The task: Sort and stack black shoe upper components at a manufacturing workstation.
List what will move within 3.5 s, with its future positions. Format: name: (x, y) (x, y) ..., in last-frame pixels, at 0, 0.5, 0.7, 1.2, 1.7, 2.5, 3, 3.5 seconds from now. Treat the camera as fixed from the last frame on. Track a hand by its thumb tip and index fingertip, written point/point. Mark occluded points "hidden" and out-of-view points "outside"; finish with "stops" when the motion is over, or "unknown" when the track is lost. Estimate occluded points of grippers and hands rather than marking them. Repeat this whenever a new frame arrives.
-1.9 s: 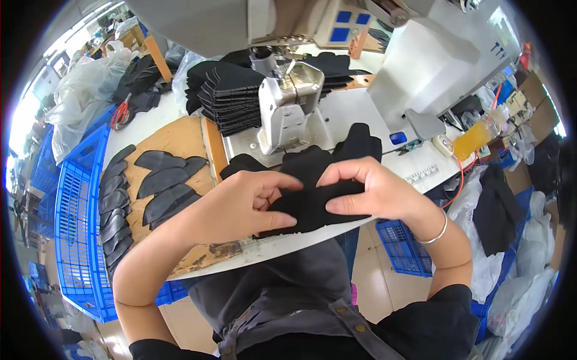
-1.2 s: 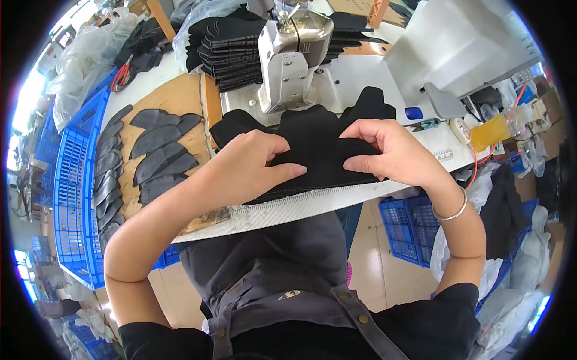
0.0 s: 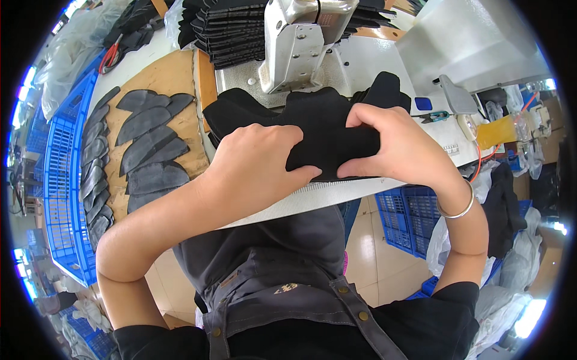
small black curved reinforcement piece: (330, 153) (322, 156) (320, 156) (318, 157) (334, 149) (338, 153) (330, 157) hidden
large black scalloped shoe upper: (320, 121) (320, 121) (320, 121) (320, 121) (320, 121) (320, 121) (320, 121) (244, 120)
left hand: (311, 173)/(278, 156) (294, 165)/(263, 156) (294, 164)/(265, 156) (294, 168)/(264, 160) (314, 212)/(329, 142) (306, 211)/(347, 161) (302, 210)/(310, 146) (137, 145)/(144, 82)
right hand: (346, 168)/(358, 135) (346, 170)/(363, 133) (345, 170)/(361, 133) (346, 172)/(363, 134) (347, 161)/(367, 132) (373, 145)/(395, 142) (374, 163)/(359, 127) (372, 149)/(371, 124)

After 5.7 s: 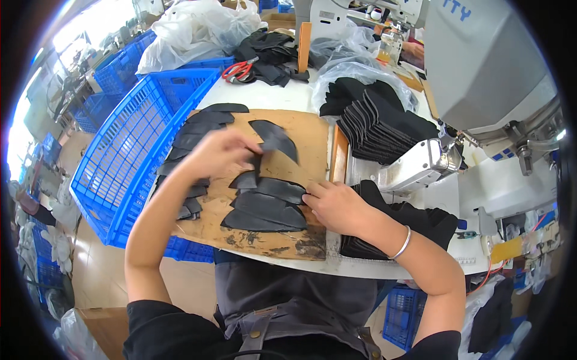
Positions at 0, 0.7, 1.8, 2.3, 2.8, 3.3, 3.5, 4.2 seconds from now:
small black curved reinforcement piece: (254, 164) (287, 141) (295, 163) (266, 131) (275, 152) (406, 236) (412, 242) (406, 246)
left hand: (245, 153)/(250, 150) (298, 123)/(296, 120) (313, 147)/(314, 139) (248, 127)/(255, 124) (242, 133)/(243, 125) (397, 234)/(397, 215) (404, 246)/(392, 233) (396, 254)/(391, 228)
right hand: (316, 211)/(311, 203) (323, 166)/(321, 157) (328, 153)/(322, 144) (328, 160)/(311, 141) (298, 164)/(288, 149) (411, 243)/(406, 234) (416, 248)/(415, 239) (409, 258)/(417, 246)

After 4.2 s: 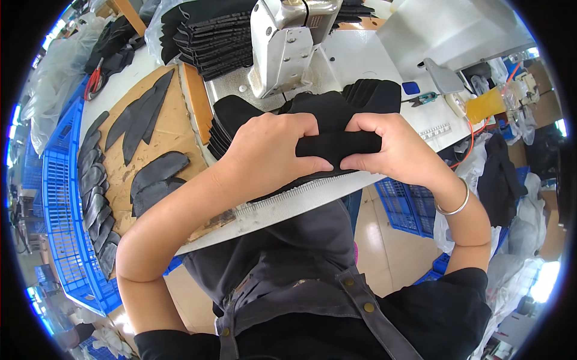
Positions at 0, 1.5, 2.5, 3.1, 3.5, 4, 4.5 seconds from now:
small black curved reinforcement piece: (335, 151) (317, 157) (337, 152) (317, 156) (326, 148) hidden hidden
large black scalloped shoe upper: (325, 119) (325, 119) (325, 119) (325, 119) (315, 130) (234, 136) (245, 13)
left hand: (323, 169)/(301, 137) (289, 164)/(276, 143) (300, 194)/(337, 161) (302, 205)/(305, 150) (300, 177)/(279, 127) (157, 171)/(166, 97) (225, 3)/outside
right hand: (348, 165)/(353, 144) (343, 166)/(351, 139) (370, 149)/(386, 148) (341, 178)/(336, 134) (381, 152)/(365, 124) (367, 156)/(373, 122) (338, 166)/(322, 151)

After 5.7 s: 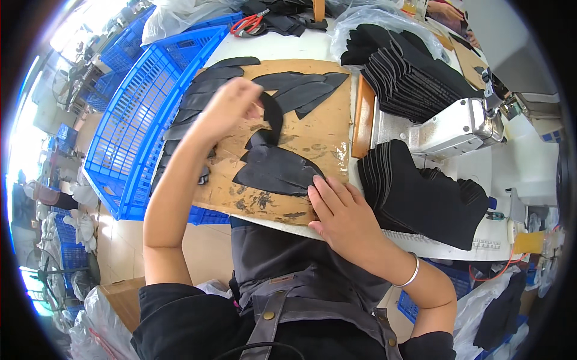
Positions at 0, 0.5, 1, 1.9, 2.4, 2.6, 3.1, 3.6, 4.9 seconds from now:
small black curved reinforcement piece: (272, 113) (231, 75) (447, 199) (446, 223) (442, 224) (442, 224) (435, 219) (432, 219) (444, 225)
left hand: (260, 87)/(257, 97) (186, 60)/(209, 66) (404, 120)/(398, 135) (434, 218)/(422, 199) (422, 229)/(415, 203) (420, 230)/(416, 202) (411, 219)/(400, 198) (409, 218)/(397, 199) (394, 247)/(436, 232)
right hand: (313, 225)/(314, 190) (321, 199)/(316, 166) (438, 215)/(435, 202) (436, 231)/(445, 218) (433, 234)/(442, 218) (432, 234)/(443, 218) (431, 237)/(444, 218) (432, 238)/(446, 219) (450, 231)/(459, 235)

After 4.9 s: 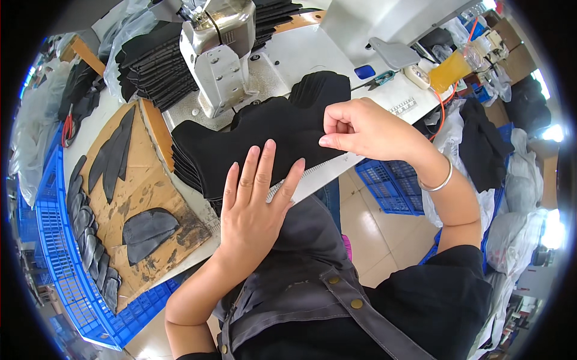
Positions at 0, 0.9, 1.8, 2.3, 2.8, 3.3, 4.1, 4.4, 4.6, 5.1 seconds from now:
large black scalloped shoe upper: (270, 135) (270, 135) (119, 18) (154, 47) stops
small black curved reinforcement piece: (150, 225) (150, 225) (150, 225) (150, 225) (159, 230) (154, 233) (94, 227) (49, 282) (71, 273) (232, 162)
small black curved reinforcement piece: (149, 247) (149, 247) (149, 247) (149, 247) (149, 247) (150, 237) (151, 223) (150, 230) stops
left hand: (283, 204)/(302, 162) (278, 195)/(268, 147) (91, 62)/(93, 52) (167, 194)/(163, 182) (178, 227)/(171, 216) (173, 224)/(175, 216) (70, 247)/(70, 241) unknown
right hand: (322, 144)/(338, 138) (329, 164)/(307, 131) (285, 183)/(264, 173) (248, 247)/(229, 243) (210, 248)/(180, 236) (204, 242)/(183, 223) (197, 239)/(174, 224) (173, 215)/(150, 203) (171, 208)/(136, 186) (265, 154)/(271, 146)

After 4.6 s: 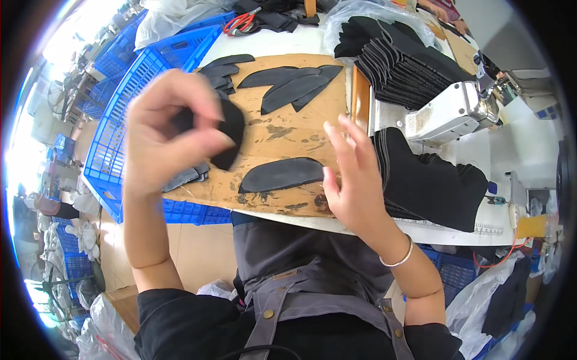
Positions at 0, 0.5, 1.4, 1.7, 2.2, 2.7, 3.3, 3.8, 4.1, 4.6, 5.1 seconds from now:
small black curved reinforcement piece: (221, 130) (439, 191) (452, 192) (445, 193) (447, 193) (446, 193) (441, 192) (437, 189) (436, 190) (446, 197) (445, 197)
left hand: (224, 142)/(207, 115) (412, 184)/(430, 156) (436, 188)/(427, 172) (429, 199)/(420, 174) (428, 204)/(421, 176) (428, 203)/(421, 176) (424, 198)/(416, 176) (415, 189)/(401, 175) (413, 194)/(402, 178) (408, 236)/(438, 190) unknown
right hand: (335, 171)/(334, 131) (440, 199)/(440, 196) (449, 203)/(452, 201) (443, 207)/(445, 198) (443, 209)/(449, 202) (441, 208)/(450, 201) (436, 209)/(454, 200) (437, 209)/(462, 206) (438, 210)/(461, 207) (450, 197)/(460, 203) (458, 199)/(465, 207)

